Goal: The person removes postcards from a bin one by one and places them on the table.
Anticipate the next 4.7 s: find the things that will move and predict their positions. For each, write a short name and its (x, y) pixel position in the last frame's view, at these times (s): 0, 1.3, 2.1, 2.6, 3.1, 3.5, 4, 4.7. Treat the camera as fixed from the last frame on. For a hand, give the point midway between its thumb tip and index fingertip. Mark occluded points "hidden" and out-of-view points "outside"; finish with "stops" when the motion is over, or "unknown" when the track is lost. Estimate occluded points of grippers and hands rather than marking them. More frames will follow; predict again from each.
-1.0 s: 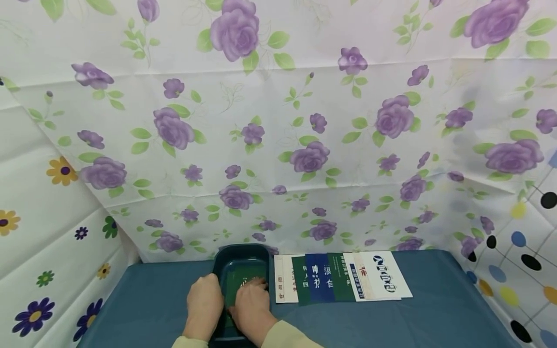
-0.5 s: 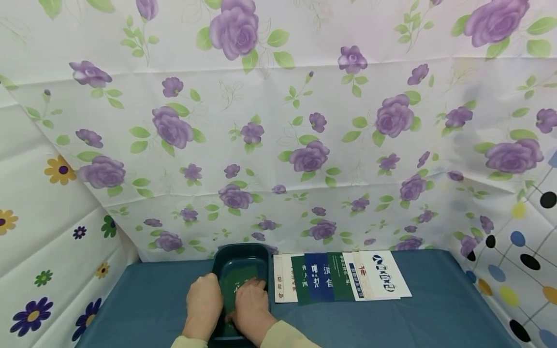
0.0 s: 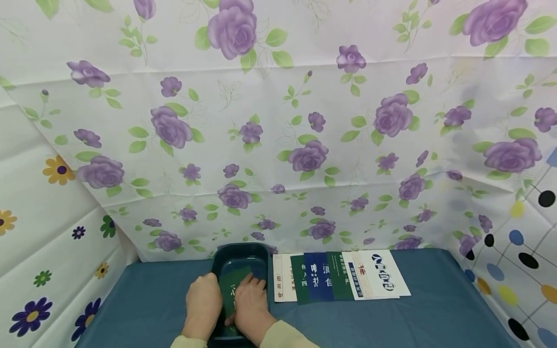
green postcard with large white characters: (237, 293) (234, 292) (238, 281) (264, 256) (307, 244) (344, 242) (384, 249) (391, 268)
right hand: (237, 293) (244, 287) (247, 276) (273, 254) (314, 246) (349, 244) (390, 251) (398, 267)

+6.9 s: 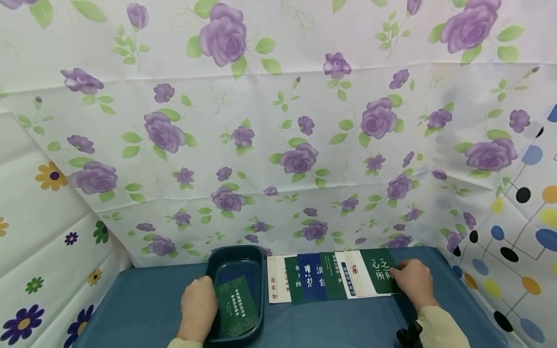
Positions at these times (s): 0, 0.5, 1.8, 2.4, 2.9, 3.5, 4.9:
green postcard with lines of small white text: (236, 306) (236, 306) (234, 307) (231, 303) (230, 305) (229, 305) (229, 297)
right hand: (388, 265) (354, 244) (235, 275) (233, 293) (231, 297) (230, 296) (237, 295)

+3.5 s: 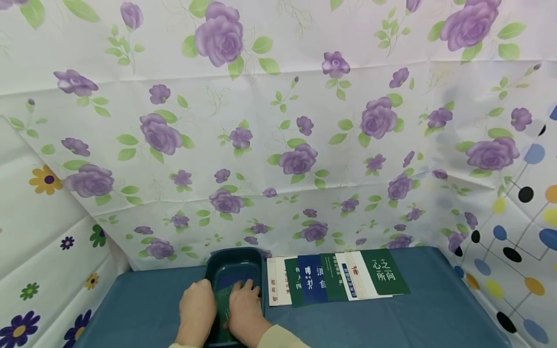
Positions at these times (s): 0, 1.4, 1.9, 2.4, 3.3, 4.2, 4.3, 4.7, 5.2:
green postcard with lines of small white text: (229, 308) (228, 300) (236, 294) (268, 261) (347, 237) (392, 247) (394, 249) (400, 264) (395, 270)
right hand: (230, 299) (236, 298) (243, 281) (275, 254) (354, 229) (399, 239) (401, 241) (405, 257) (399, 268)

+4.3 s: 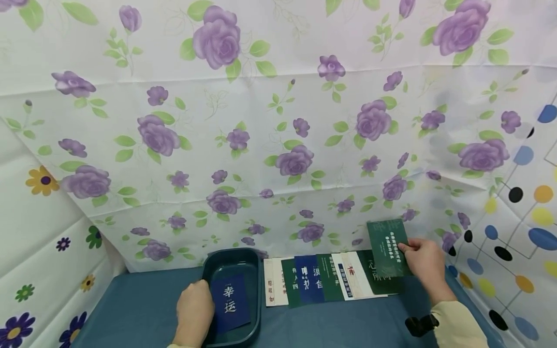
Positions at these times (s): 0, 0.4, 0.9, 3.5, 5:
green postcard with lines of small white text: (389, 248) (395, 264) (390, 269) stops
right hand: (396, 241) (400, 257) (395, 268) (316, 244) (230, 299)

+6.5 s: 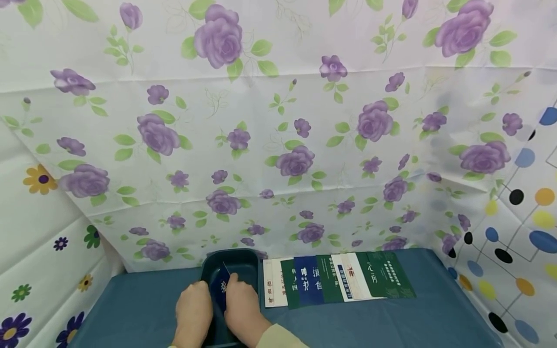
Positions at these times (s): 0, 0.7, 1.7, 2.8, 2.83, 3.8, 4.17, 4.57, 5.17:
blue postcard with two white characters: (225, 288) (239, 266) (304, 239) (401, 246) (402, 246) (402, 268) (402, 270) stops
left hand: (203, 291) (203, 293) (204, 294) (206, 294) (206, 294) (205, 294) (206, 294) (204, 294) (204, 270)
right hand: (230, 289) (247, 263) (308, 245) (403, 251) (404, 252) (408, 270) (406, 271) (408, 270) (398, 244)

